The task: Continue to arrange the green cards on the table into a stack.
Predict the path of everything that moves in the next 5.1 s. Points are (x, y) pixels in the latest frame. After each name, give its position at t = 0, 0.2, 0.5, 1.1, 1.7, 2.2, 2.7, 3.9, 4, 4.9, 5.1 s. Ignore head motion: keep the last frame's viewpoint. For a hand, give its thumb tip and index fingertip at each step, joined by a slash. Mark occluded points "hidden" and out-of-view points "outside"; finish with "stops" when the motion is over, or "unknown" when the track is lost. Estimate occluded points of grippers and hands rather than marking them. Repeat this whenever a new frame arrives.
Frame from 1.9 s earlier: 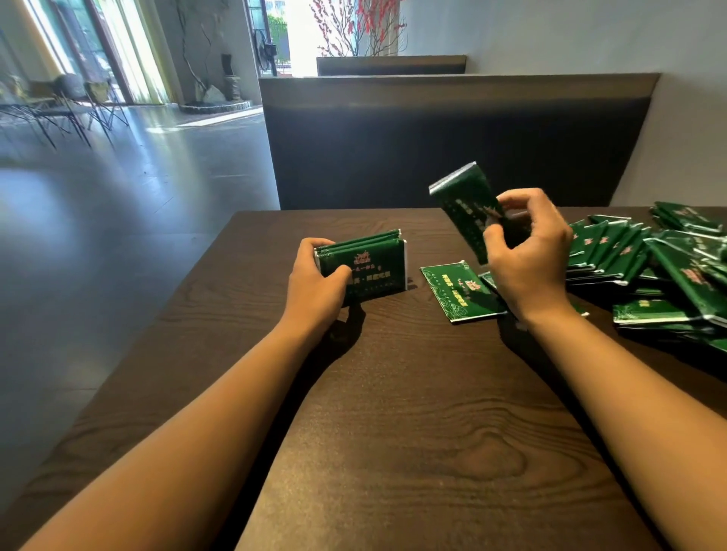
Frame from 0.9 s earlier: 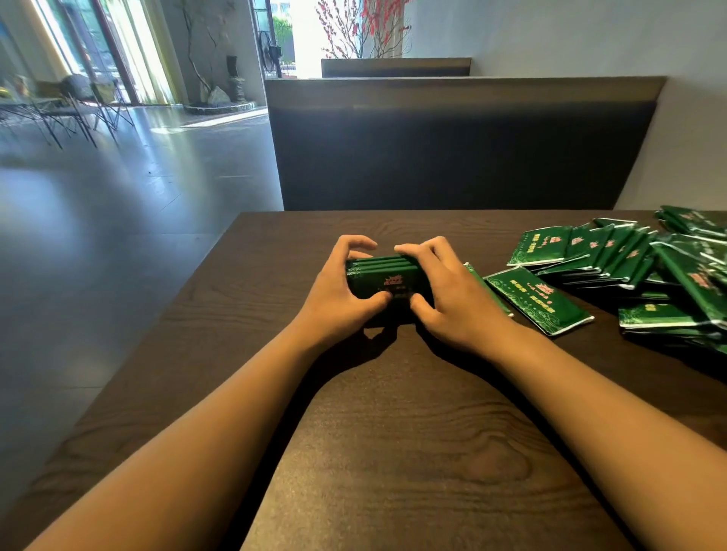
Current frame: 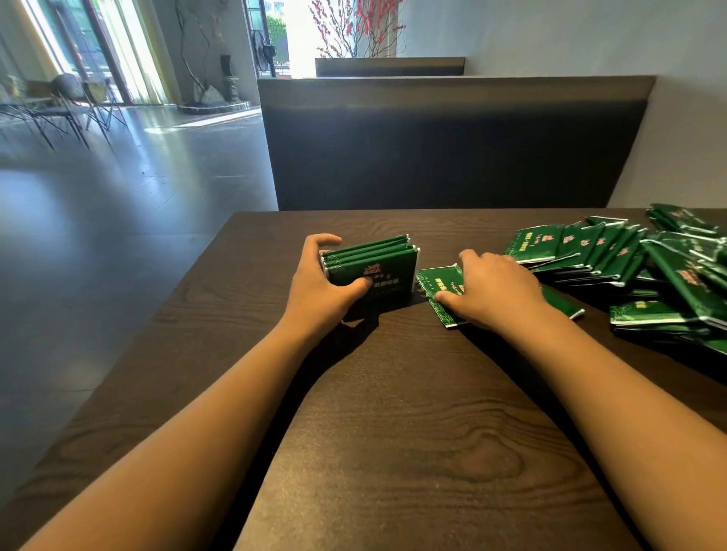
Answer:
stack of green packets: (370, 274) (370, 273) (369, 270) (369, 271) (384, 270) (378, 277) (376, 271) (367, 270) (370, 270) (385, 279) (385, 278)
green packet: (448, 294) (447, 295) (447, 288) (459, 248) (390, 289) (381, 286) (382, 281) (372, 278) (374, 279) hidden hidden
green packet: (550, 301) (550, 301) (550, 301) (550, 301) (550, 301) (550, 301) (531, 294) (455, 259) (441, 262) (389, 292) (393, 290)
left hand: (366, 282)/(342, 242) (364, 280)/(341, 243) (364, 278)/(339, 240) (352, 269)/(339, 241) (387, 289)/(365, 237) (374, 289)/(358, 236) (368, 281)/(348, 238) (352, 277)/(341, 243) (353, 276)/(344, 242) (383, 295)/(364, 237) (380, 293)/(363, 240)
right hand: (434, 290)/(465, 260) (426, 294)/(462, 262) (422, 299)/(458, 238) (481, 233)/(470, 233) (394, 279)/(407, 220) (392, 292)/(378, 246) (470, 283)/(479, 263) (469, 247)/(465, 249) (462, 248)/(455, 250) (407, 293)/(405, 227) (422, 262)/(408, 227)

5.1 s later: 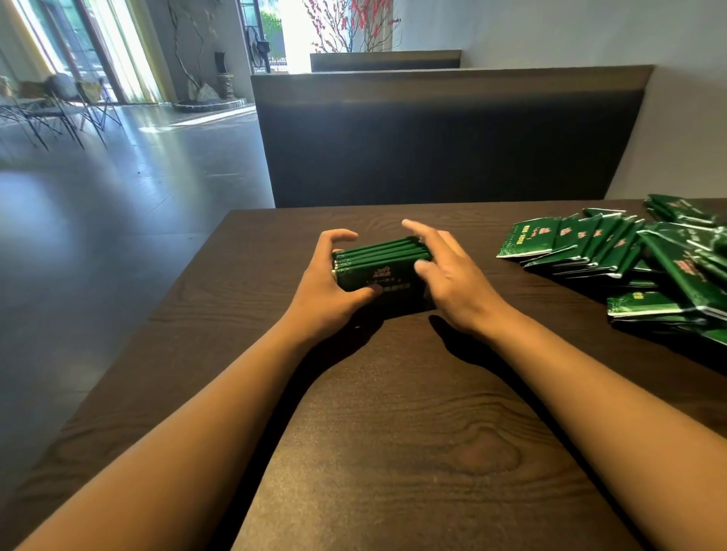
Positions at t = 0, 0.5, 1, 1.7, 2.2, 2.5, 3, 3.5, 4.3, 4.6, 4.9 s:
stack of green packets: (382, 274) (380, 270) (369, 261) (365, 261) (367, 262) (367, 258) (381, 272) (406, 264) (425, 258) (423, 257) (406, 249)
green packet: (385, 285) (389, 279) (383, 271) (375, 272) (376, 273) hidden hidden hidden hidden hidden hidden
green packet: (529, 237) (507, 245) (459, 257) (449, 276) (440, 267) (385, 285) (388, 283) (437, 270) (456, 265) (449, 263) (431, 256)
green packet: (565, 240) (565, 240) (565, 240) (565, 240) (565, 240) (565, 240) (565, 240) (579, 230) (507, 254) (500, 258) (491, 254)
left hand: (376, 289)/(358, 235) (373, 285)/(354, 240) (373, 279)/(341, 229) (365, 278)/(338, 235) (377, 266)/(339, 231) (387, 290)/(351, 232) (385, 294)/(359, 231) (400, 281)/(382, 241) (432, 276)/(397, 219) (424, 276)/(394, 219) (408, 266)/(374, 216)
right hand: (418, 257)/(404, 221) (469, 263)/(488, 255) (450, 277)/(470, 260) (444, 281)/(467, 240) (454, 248)/(449, 250) (387, 292)/(370, 268) (403, 287)/(399, 227) (490, 247)/(499, 221) (479, 267)/(504, 252) (477, 273)/(499, 251) (474, 276)/(488, 221)

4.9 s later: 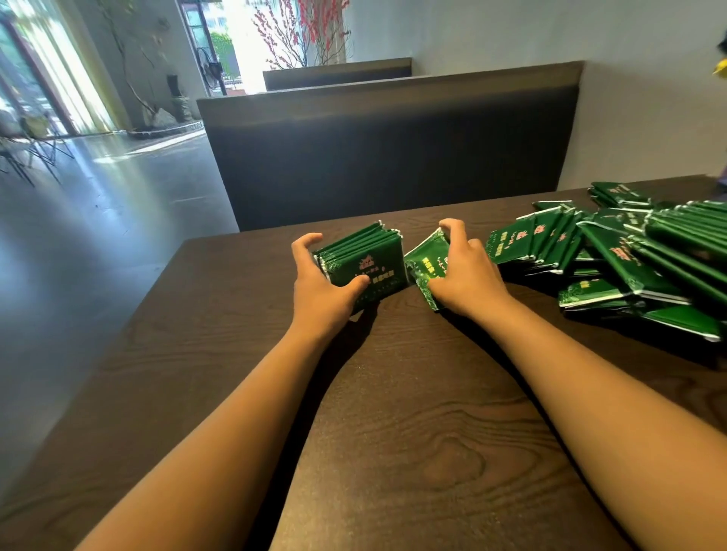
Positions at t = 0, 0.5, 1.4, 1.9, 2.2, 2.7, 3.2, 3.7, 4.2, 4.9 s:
stack of green packets: (362, 264) (365, 264) (380, 266) (375, 268) (378, 268) (372, 265) (370, 266) (362, 265) (363, 262) (372, 265)
green packet: (433, 265) (411, 259) (390, 279) (383, 280) (384, 280) (381, 277) (379, 278) (370, 275) hidden hidden
green packet: (510, 242) (510, 242) (510, 242) (510, 242) (510, 242) (435, 256) (433, 265) (439, 231) (400, 274) (380, 276)
green packet: (541, 235) (541, 235) (541, 235) (541, 235) (541, 235) (541, 235) (541, 235) (541, 235) (541, 235) (516, 241)
left hand: (366, 280)/(326, 234) (358, 275)/(335, 236) (381, 284)/(353, 233) (384, 287)/(348, 234) (375, 284)/(352, 241) (377, 283)/(345, 242) (369, 281)/(341, 243) (362, 278)/(333, 241) (383, 259)/(341, 233) (371, 284)/(346, 243)
right hand: (433, 282)/(439, 226) (436, 240)/(425, 244) (399, 276)/(414, 208) (398, 275)/(392, 228) (419, 233)/(413, 221) (415, 273)/(427, 270) (417, 284)/(440, 240) (464, 237)/(464, 228) (410, 265)/(411, 227) (448, 268)/(466, 234)

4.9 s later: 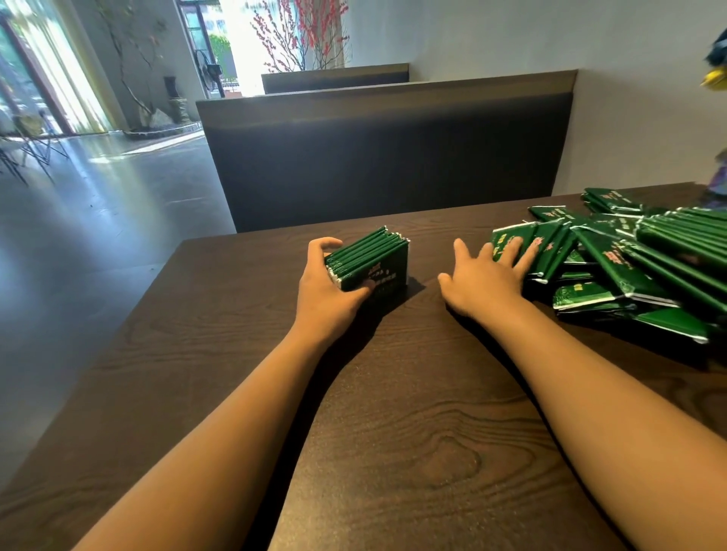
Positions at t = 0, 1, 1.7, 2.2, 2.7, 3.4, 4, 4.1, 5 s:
stack of green packets: (369, 266) (360, 262) (356, 266) (364, 267) (384, 270) (378, 268) (370, 264) (369, 263) (354, 258)
green packet: (511, 243) (424, 265) (436, 235) (396, 284) (391, 285) (384, 282) (378, 276) (378, 275) (366, 270)
green packet: (541, 244) (541, 244) (541, 244) (541, 244) (541, 244) (541, 244) (541, 244) (522, 245) (424, 265)
left hand: (368, 286)/(344, 244) (373, 280)/(331, 235) (356, 281)/(325, 239) (380, 263)/(338, 233) (385, 293)/(353, 232) (378, 291)/(348, 239) (371, 287)/(339, 238) (371, 287)/(339, 238) (362, 281)/(321, 237)
right hand: (444, 270)/(462, 237) (419, 279)/(441, 237) (461, 241)/(457, 236) (414, 265)/(403, 233) (417, 236)/(419, 210) (441, 251)/(458, 219) (432, 278)/(447, 257) (439, 277)/(459, 253) (412, 281)/(440, 249)

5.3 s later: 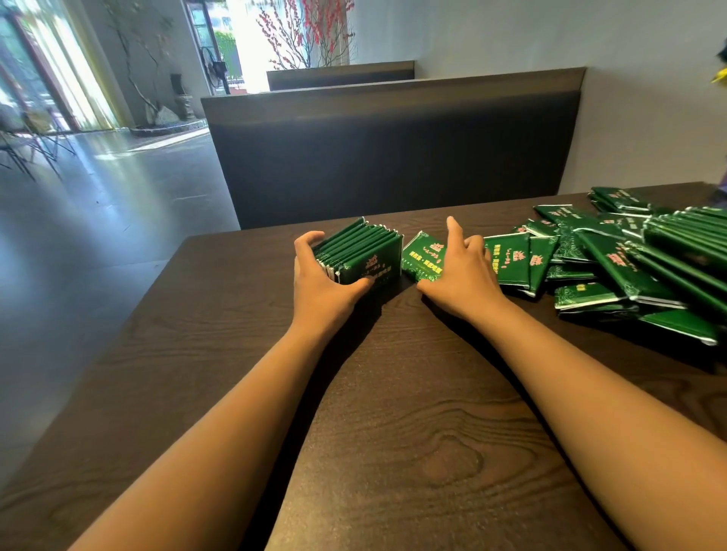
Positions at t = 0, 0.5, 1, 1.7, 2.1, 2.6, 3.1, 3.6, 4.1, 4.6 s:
stack of green packets: (360, 258) (355, 257) (368, 258) (391, 272) (392, 273) (379, 265) (369, 261) stops
green packet: (428, 259) (438, 233) (405, 271) (396, 287) (397, 289) (389, 276) (379, 273) (384, 271) (384, 268) hidden
green packet: (507, 259) (507, 259) (507, 259) (507, 259) (507, 259) (487, 254) (439, 262) (441, 256) (442, 226) (413, 273)
left hand: (370, 281)/(327, 233) (357, 279)/(322, 235) (389, 276)/(342, 230) (395, 301)/(357, 229) (392, 301)/(349, 229) (382, 292)/(343, 234) (374, 286)/(334, 233) (384, 282)/(336, 227) (381, 281)/(333, 229) (401, 289)/(342, 223)
right hand: (418, 282)/(451, 217) (462, 238)/(454, 233) (416, 263)/(417, 229) (432, 221)/(401, 229) (433, 222)/(398, 247) (437, 274)/(460, 259) (431, 273)/(453, 246) (435, 272)/(462, 218) (465, 239)/(461, 230) (428, 254)/(422, 250)

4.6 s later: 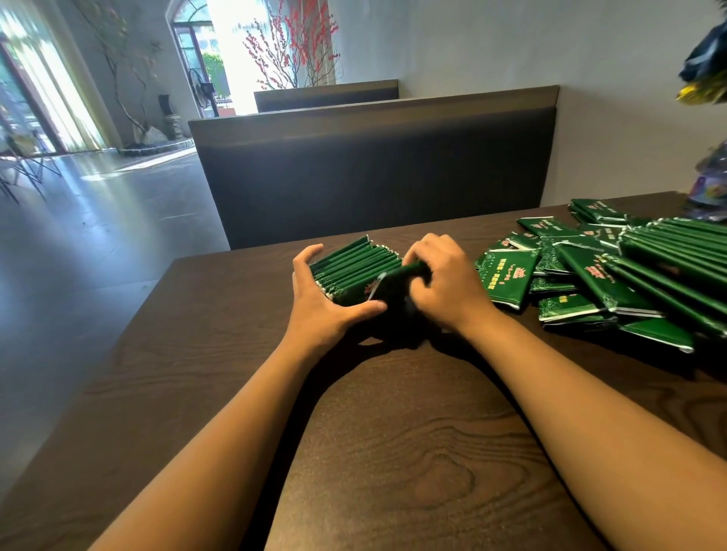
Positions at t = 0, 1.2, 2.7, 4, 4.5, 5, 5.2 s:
stack of green packets: (356, 276) (373, 291) (355, 279) (364, 277) stops
green packet: (400, 292) (380, 308) (366, 294) hidden hidden hidden hidden
green packet: (504, 276) (504, 276) (425, 274) (386, 291) (374, 296) stops
green packet: hidden hidden (497, 268) (497, 268) (497, 268) (489, 269) (447, 273)
green packet: hidden hidden (509, 254) (509, 254) (509, 254) (502, 257) (487, 259)
left hand: (388, 308)/(328, 244) (377, 318)/(341, 252) (362, 300)/(322, 255) (393, 300)/(332, 244) (366, 304)/(331, 254) stops
right hand: (414, 272)/(408, 268) (401, 250)/(395, 242) (414, 296)/(437, 236) (399, 285)/(401, 235) (421, 266)/(411, 236) (450, 283)/(470, 264) (428, 285)/(436, 271)

